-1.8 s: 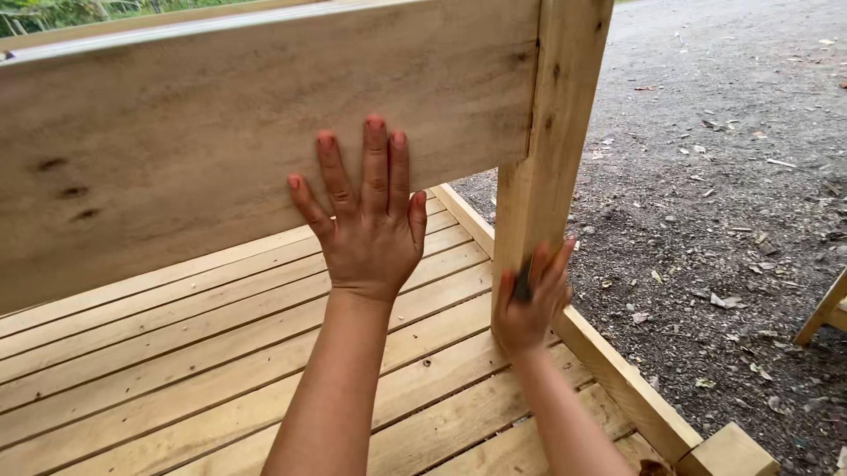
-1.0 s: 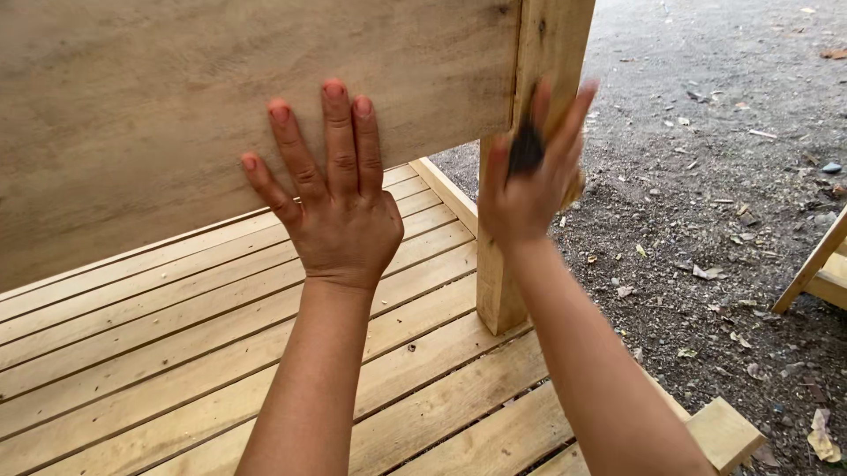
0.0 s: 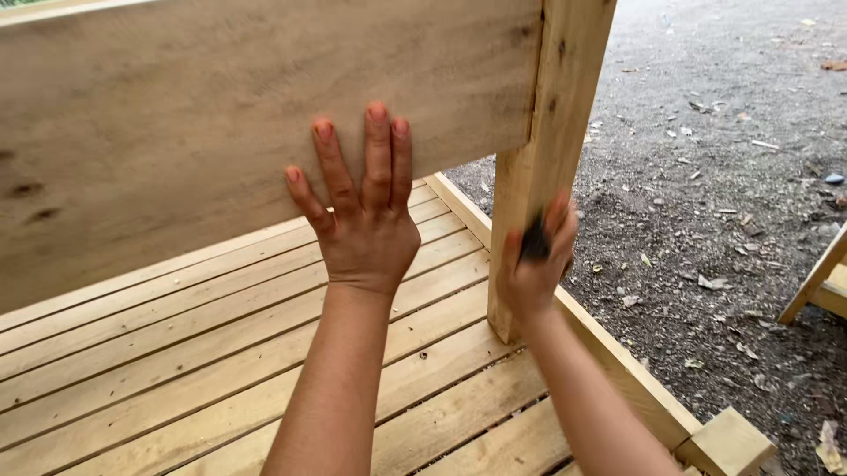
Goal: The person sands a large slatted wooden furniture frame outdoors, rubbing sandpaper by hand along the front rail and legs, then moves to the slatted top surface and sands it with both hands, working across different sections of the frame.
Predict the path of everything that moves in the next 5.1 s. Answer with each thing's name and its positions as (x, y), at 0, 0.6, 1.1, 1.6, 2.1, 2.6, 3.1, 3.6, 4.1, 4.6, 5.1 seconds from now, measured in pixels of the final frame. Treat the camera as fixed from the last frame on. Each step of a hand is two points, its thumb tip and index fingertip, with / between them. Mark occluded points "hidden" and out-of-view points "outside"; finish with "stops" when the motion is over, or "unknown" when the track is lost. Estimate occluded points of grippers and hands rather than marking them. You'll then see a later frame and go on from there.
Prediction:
black sandpaper sheet with tan backing: (539, 241) (552, 188) (538, 246) (527, 300) (541, 267) (552, 188) (554, 151) (526, 268) (518, 314) (519, 284) (522, 311)
left hand: (351, 197)/(391, 126) (359, 192)/(396, 126) (367, 191)/(401, 128) (365, 192)/(400, 130) (360, 195)/(398, 136) (358, 200)/(398, 143) (362, 200)/(399, 146) (361, 197)/(395, 142) (367, 195)/(398, 146) (371, 197)/(399, 143) (500, 315)/(454, 244)
right hand: (509, 229)/(566, 197) (523, 182)/(581, 154) (510, 230)/(570, 199) (501, 289)/(547, 256) (519, 260)/(559, 226) (524, 186)/(575, 151) (523, 154)/(578, 114) (497, 253)/(553, 221) (491, 300)/(543, 274) (496, 272)/(554, 242) (542, 291)/(514, 284)

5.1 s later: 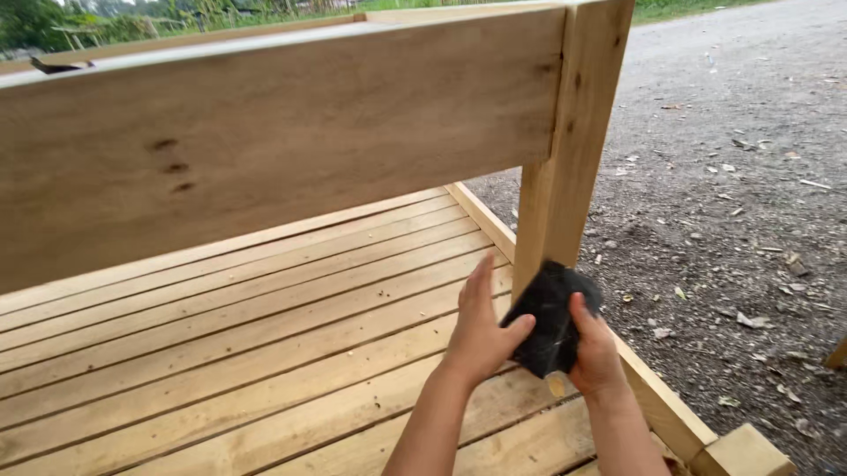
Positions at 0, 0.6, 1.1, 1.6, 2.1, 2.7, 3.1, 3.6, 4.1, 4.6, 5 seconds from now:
black sandpaper sheet with tan backing: (552, 319) (496, 302) (516, 246) (508, 237) (514, 188) (520, 238) (514, 186) (518, 190) (501, 217) (502, 268) (505, 301)
left hand: (531, 318)/(488, 250) (491, 293)/(490, 282) (547, 255)/(516, 226) (519, 234)/(510, 219) (530, 217)/(524, 209) (539, 224)/(518, 197) (542, 191)/(532, 170) (537, 199)/(529, 185) (511, 217)/(518, 215) (509, 265)/(514, 258) (511, 294)/(508, 279)
right hand: (573, 302)/(545, 294) (564, 284)/(552, 281) (552, 287)/(583, 251) (552, 287)/(585, 248) (557, 286)/(583, 253) (561, 283)/(570, 248) (562, 281)/(578, 252) (564, 286)/(582, 254) (560, 283)/(579, 247) stops

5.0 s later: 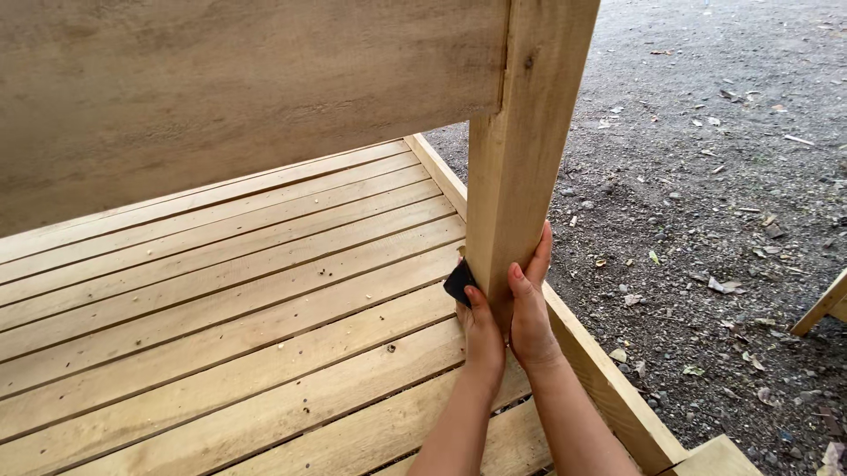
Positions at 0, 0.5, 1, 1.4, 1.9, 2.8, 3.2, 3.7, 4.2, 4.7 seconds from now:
black sandpaper sheet with tan backing: (461, 283) (465, 272) (465, 159) (473, 146) (483, 175) (457, 256) (459, 221) (476, 270) (547, 131) (237, 69)
left hand: (465, 277)/(466, 257) (478, 263)/(469, 234) (493, 168)/(480, 138) (494, 153)/(493, 118) (517, 175)/(486, 127) (465, 253)/(479, 230) (469, 233)/(481, 217) (461, 240)/(476, 253) (159, 97)/(107, 7) outside
right hand: (516, 266)/(544, 225) (517, 266)/(549, 225) (511, 261)/(531, 223) (520, 271)/(543, 220) (532, 276)/(545, 219) (521, 266)/(543, 220) (522, 265)/(547, 222) (552, 259)/(556, 209) (538, 168)/(547, 130) (181, 123)/(192, 17)

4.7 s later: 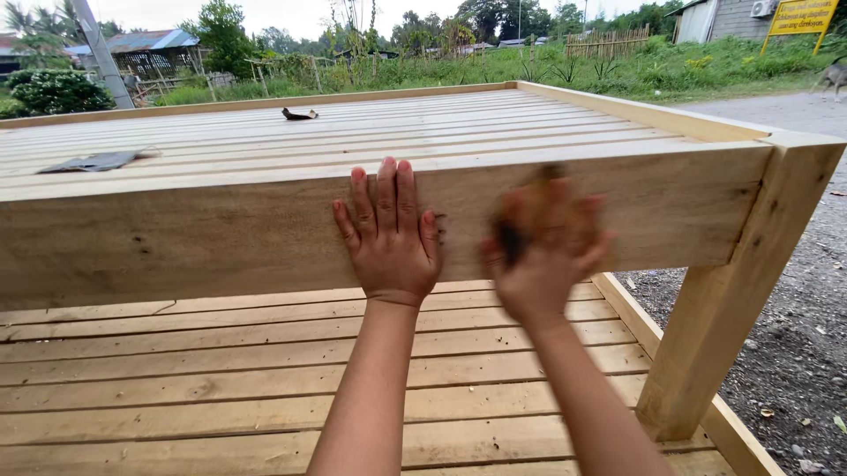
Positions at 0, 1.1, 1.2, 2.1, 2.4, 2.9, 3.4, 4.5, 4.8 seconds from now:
black sandpaper sheet with tan backing: (540, 218) (704, 171) (683, 172) (500, 205) (448, 221) (495, 221) (524, 198) (578, 182) (366, 200)
left hand: (427, 211)/(403, 165) (420, 207)/(398, 162) (423, 204)/(401, 160) (231, 169)/(238, 186) (242, 174)/(248, 187) (229, 188)/(246, 193) (225, 185)/(236, 190) (212, 188)/(216, 176) (197, 188)/(196, 165)
right hand: (491, 239)/(528, 190) (647, 150)/(672, 99) (619, 150)/(641, 100) (470, 214)/(458, 165) (387, 195)/(393, 185) (440, 188)/(446, 175) (476, 217)/(470, 168) (522, 129)/(542, 163) (280, 156)/(318, 183)

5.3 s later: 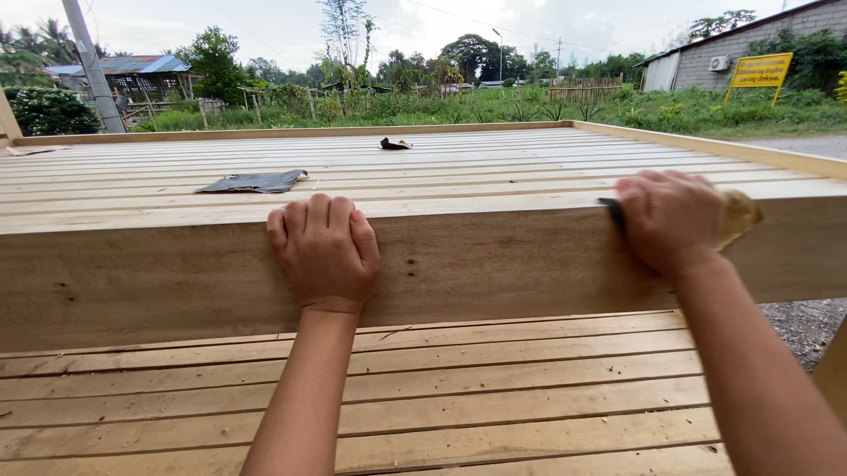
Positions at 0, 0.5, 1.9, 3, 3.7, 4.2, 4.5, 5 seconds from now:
black sandpaper sheet with tan backing: (695, 218) (655, 222) (490, 229) (701, 220) (716, 218) (556, 228) (714, 220) (608, 228)
left hand: (357, 215)/(348, 216) (352, 213)/(352, 211) (357, 220)/(355, 206) (353, 223)/(350, 210) (355, 218)/(348, 215) (351, 207)/(343, 212) (395, 206)/(385, 211) (377, 215)/(375, 212)
right hand: (625, 173)/(622, 191) (598, 179)/(597, 200) (422, 201)/(431, 209) (654, 183)/(640, 199) (673, 181)/(662, 198) (491, 194)/(514, 227) (671, 177)/(654, 196) (537, 194)/(548, 206)

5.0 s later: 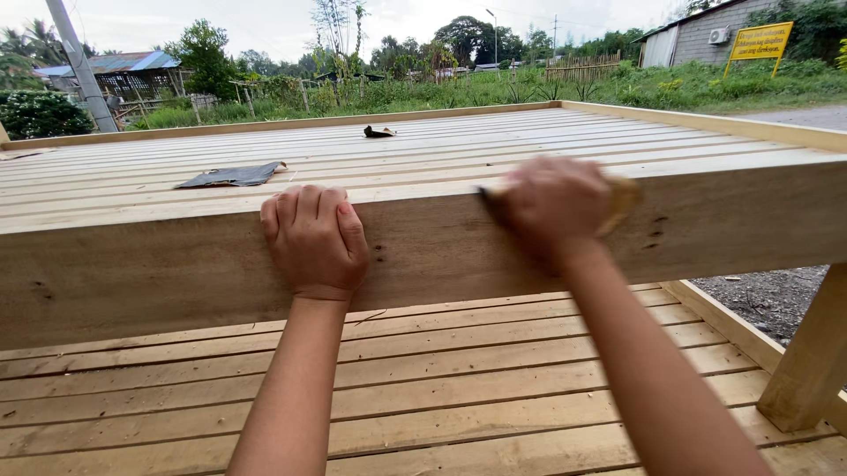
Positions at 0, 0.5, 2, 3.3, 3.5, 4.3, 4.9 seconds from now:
black sandpaper sheet with tan backing: (580, 205) (490, 215) (452, 217) (559, 210) (442, 214) (530, 209) (445, 222)
left hand: (346, 201)/(345, 199) (349, 209)/(348, 199) (343, 211)/(336, 180) (348, 211)/(337, 178) (342, 211)/(324, 169) (343, 213)/(328, 170) (340, 214)/(330, 180)
right hand: (508, 174)/(522, 186) (424, 183)/(436, 207) (376, 188)/(397, 204) (482, 180)/(493, 212) (372, 189)/(386, 206) (456, 187)/(477, 217) (366, 203)/(385, 188)

